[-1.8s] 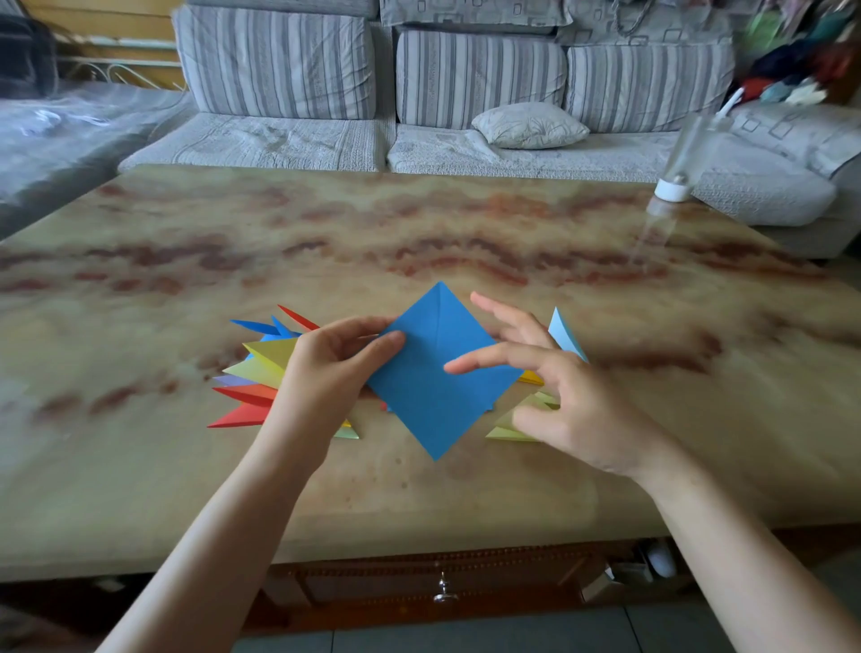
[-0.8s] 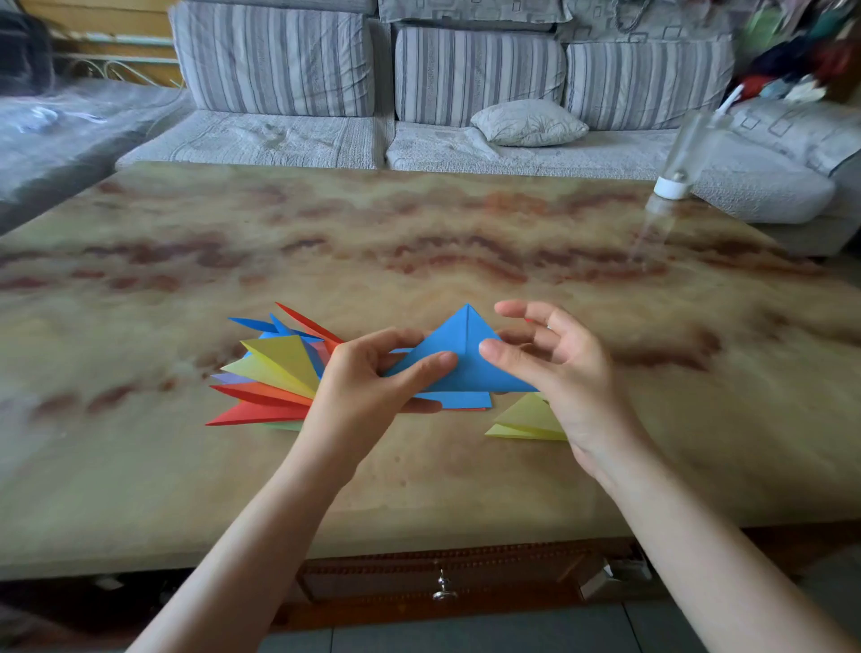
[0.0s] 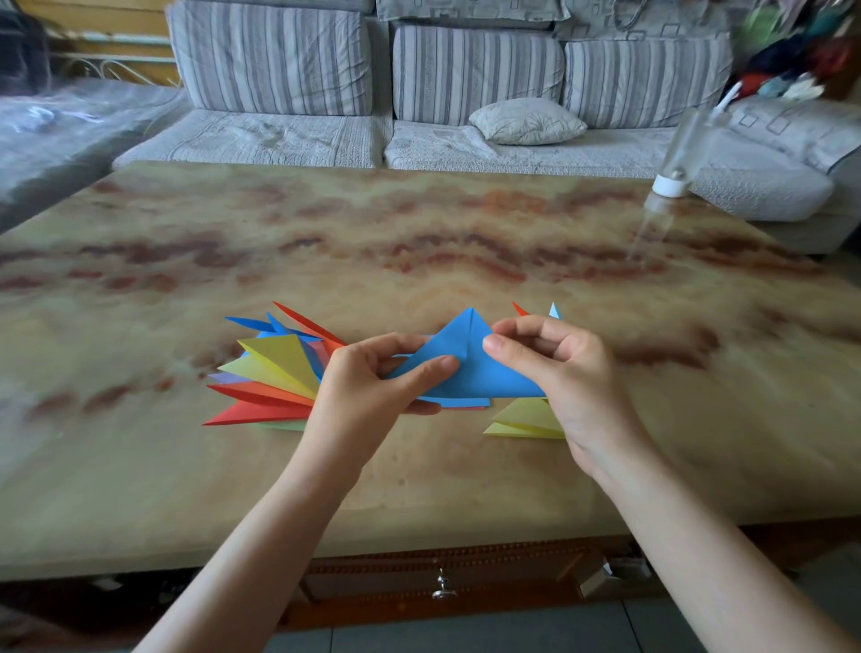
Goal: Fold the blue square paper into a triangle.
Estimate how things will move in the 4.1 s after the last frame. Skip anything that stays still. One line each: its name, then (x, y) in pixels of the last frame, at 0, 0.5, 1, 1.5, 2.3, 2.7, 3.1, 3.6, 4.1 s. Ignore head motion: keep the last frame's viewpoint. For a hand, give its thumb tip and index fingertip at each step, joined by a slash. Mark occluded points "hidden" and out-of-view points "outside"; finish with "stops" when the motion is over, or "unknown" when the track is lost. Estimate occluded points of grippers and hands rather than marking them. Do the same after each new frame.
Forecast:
blue square paper: (471, 361) (469, 360) (470, 368) (459, 366) (442, 324) (441, 320) (437, 321) (412, 316) (442, 329)
left hand: (455, 362)/(450, 346) (454, 362)/(454, 343) (461, 370)/(456, 351) (470, 392)/(460, 378) (454, 348)/(449, 344) (453, 344)/(447, 336) (448, 345)/(440, 337) (421, 340)/(413, 330) (452, 356)/(444, 348)
right hand: (484, 337)/(489, 338) (483, 335)/(488, 338) (480, 340)/(486, 342) (477, 342)/(481, 344) (464, 356)/(465, 364) (478, 341)/(483, 346) (496, 325)/(497, 326) (522, 309)/(515, 313) (457, 350)/(458, 362)

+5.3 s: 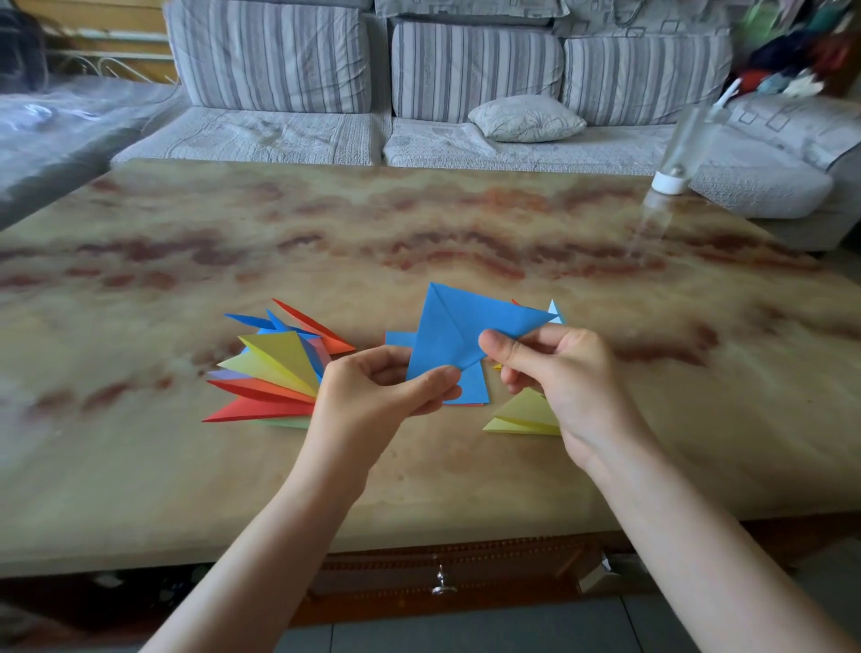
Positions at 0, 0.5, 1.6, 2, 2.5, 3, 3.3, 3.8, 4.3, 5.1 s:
blue square paper: (464, 324) (489, 307) (431, 344) (415, 341) (426, 354) (431, 360) (439, 333) (450, 370) (459, 382) (466, 373)
left hand: (457, 371)/(447, 360) (435, 374)/(422, 362) (453, 360)/(453, 348) (439, 358)/(441, 348) (446, 356)/(448, 354) (395, 342)/(414, 333) (405, 346)/(424, 337) (422, 332)/(434, 319) (430, 343)/(426, 319) (422, 340)/(427, 330)
right hand: (478, 334)/(490, 354) (508, 315)/(520, 343) (478, 327)/(482, 354) (525, 302)/(494, 294) (465, 343)/(466, 348) (453, 386)/(431, 358) (455, 361)/(449, 354) (461, 354)/(460, 328) (446, 356)/(444, 354) (463, 344)/(457, 345)

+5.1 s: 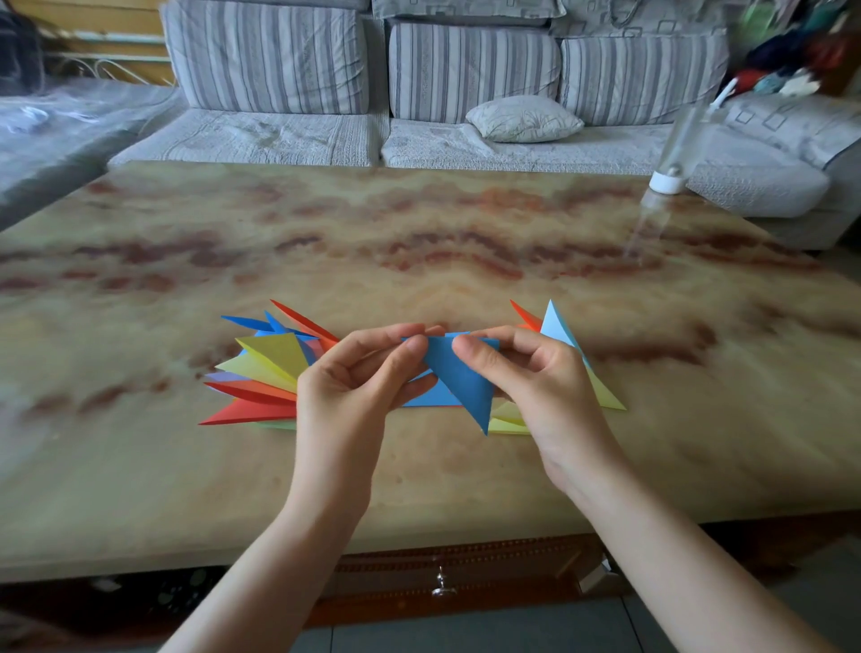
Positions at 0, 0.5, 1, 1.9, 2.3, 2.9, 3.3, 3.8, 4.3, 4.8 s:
blue square paper: (464, 374) (465, 391) (463, 381) (454, 390) (433, 402) (419, 383) (424, 386) (449, 388) (551, 370) (555, 392)
blue square paper: (436, 396) (436, 396) (436, 396) (436, 396) (436, 396) (436, 396) (436, 396) (436, 396) (436, 396) (446, 365)
left hand: (419, 342)/(425, 332) (439, 362)/(446, 356) (434, 352)/(441, 352) (436, 353)/(445, 359) (433, 350)/(430, 374) (409, 329)/(414, 348) (414, 336)/(419, 361) (445, 342)/(443, 370) (450, 396)/(440, 336) (438, 382)/(438, 376)
right hand: (461, 345)/(455, 346) (449, 355)/(449, 363) (458, 346)/(456, 356) (457, 363)/(453, 372) (434, 374)/(427, 385) (448, 386)/(449, 411) (449, 387)/(461, 420) (474, 376)/(485, 362) (577, 369)/(579, 365) (576, 371)/(583, 374)

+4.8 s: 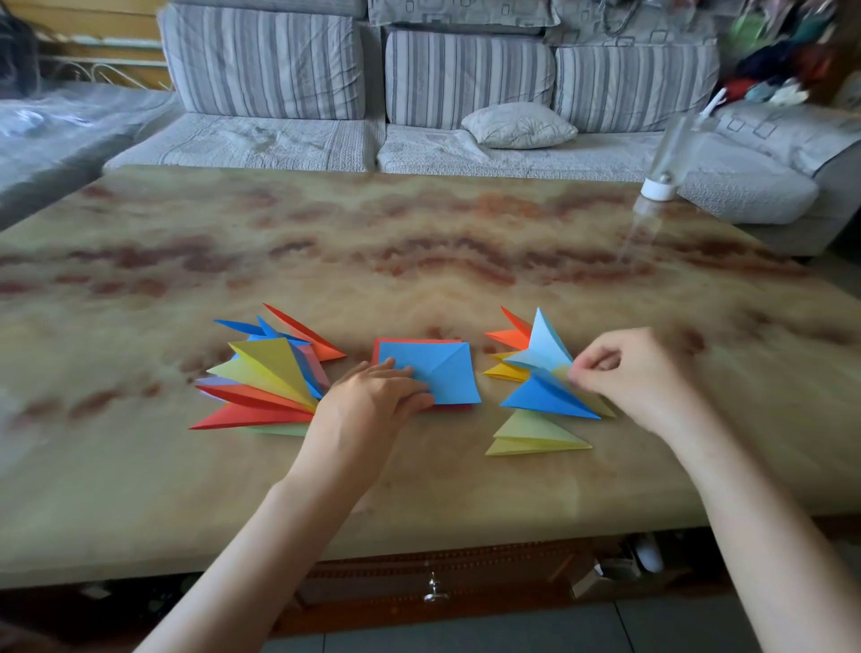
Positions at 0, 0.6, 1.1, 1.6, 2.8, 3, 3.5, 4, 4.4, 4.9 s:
blue square paper: (430, 372) (419, 364) (387, 363) (419, 355) (440, 369) (438, 374) (433, 378) (431, 378) (405, 341) (400, 330)
left hand: (428, 387)/(429, 381) (409, 373)/(413, 369) (372, 315)/(407, 341) (409, 345)/(436, 348) (432, 365)/(433, 361) (438, 376)/(437, 370) (448, 402)/(436, 381) (444, 401)/(435, 386) (431, 366)/(419, 366) (418, 357)/(412, 361)
right hand: (565, 376)/(572, 379) (461, 386)/(458, 381) (446, 382)/(442, 385) (451, 354)/(459, 360) (464, 327)/(475, 326) (464, 329)/(471, 330) (457, 331)/(467, 334) (455, 333)/(461, 338) (429, 373)/(438, 352) (428, 365)/(432, 374)

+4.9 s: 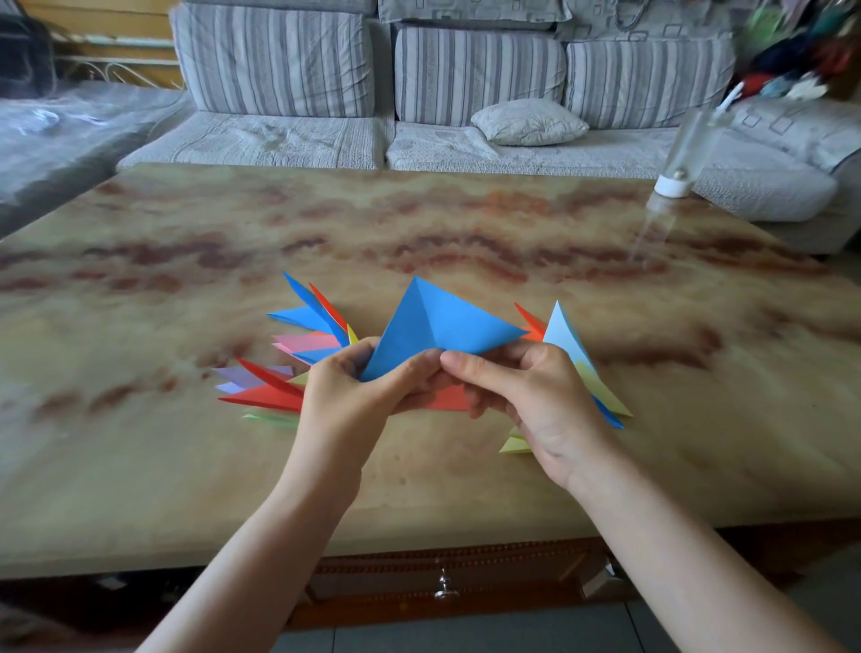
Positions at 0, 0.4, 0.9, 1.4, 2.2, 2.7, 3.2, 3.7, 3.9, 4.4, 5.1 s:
blue square paper: (433, 324) (430, 316) (426, 312) (401, 305) (450, 319) (453, 315) (460, 311) (466, 310) (438, 361) (421, 342) (430, 376)
left hand: (435, 354)/(428, 357) (434, 346)/(425, 348) (430, 342)/(424, 348) (402, 334)/(399, 342) (445, 360)/(434, 348) (431, 363)/(423, 341) (417, 361)/(414, 344) (375, 316)/(393, 308) (396, 313)/(410, 304) (396, 345)/(402, 329) (414, 329)/(422, 305)
right hand: (445, 362)/(449, 371) (458, 345)/(449, 364) (479, 321)/(473, 345) (510, 297)/(489, 314) (461, 342)/(466, 363) (465, 336)/(472, 360) (471, 328)/(482, 362) (478, 329)/(479, 331) (456, 361)/(459, 358) (437, 376)/(433, 364) (440, 366)/(442, 345)

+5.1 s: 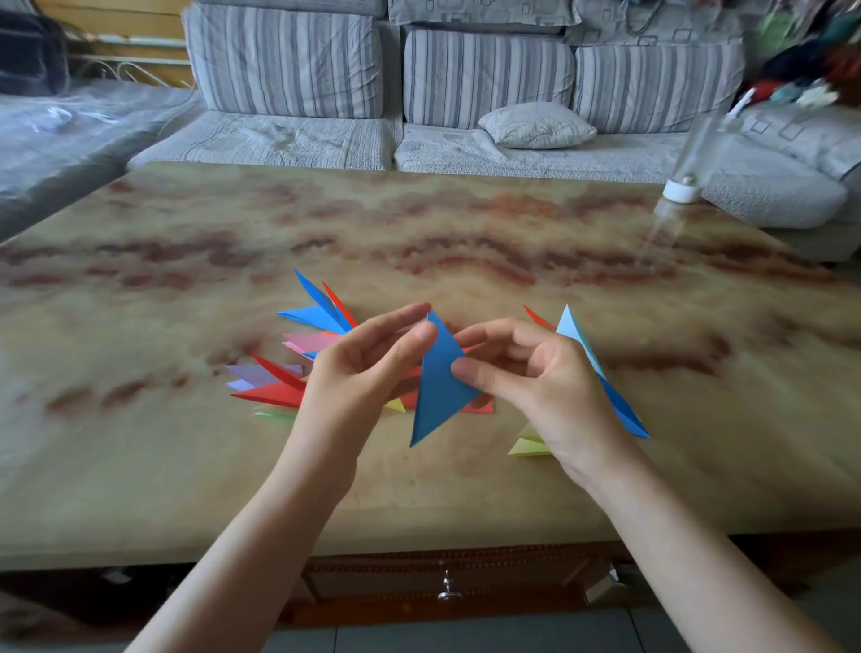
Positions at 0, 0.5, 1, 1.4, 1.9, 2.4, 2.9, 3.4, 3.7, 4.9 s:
blue square paper: (441, 377) (452, 375) (458, 379) (459, 375) (466, 364) (467, 382) (465, 376) (459, 385) (448, 403) (420, 379)
left hand: (427, 330)/(434, 306) (426, 340)/(424, 314) (426, 339)/(423, 321) (426, 336)/(417, 323) (423, 338)/(417, 334) (445, 351)/(445, 359) (438, 345)/(441, 351) (446, 347)/(454, 352) (443, 346)/(445, 362) (405, 324)/(410, 342)
right hand: (452, 367)/(454, 346) (445, 363)/(445, 353) (446, 364)/(448, 356) (449, 358)/(450, 351) (480, 335)/(463, 340) (462, 345)/(457, 352) (466, 345)/(457, 352) (461, 357)/(456, 361) (446, 365)/(439, 374) (452, 384)/(458, 416)

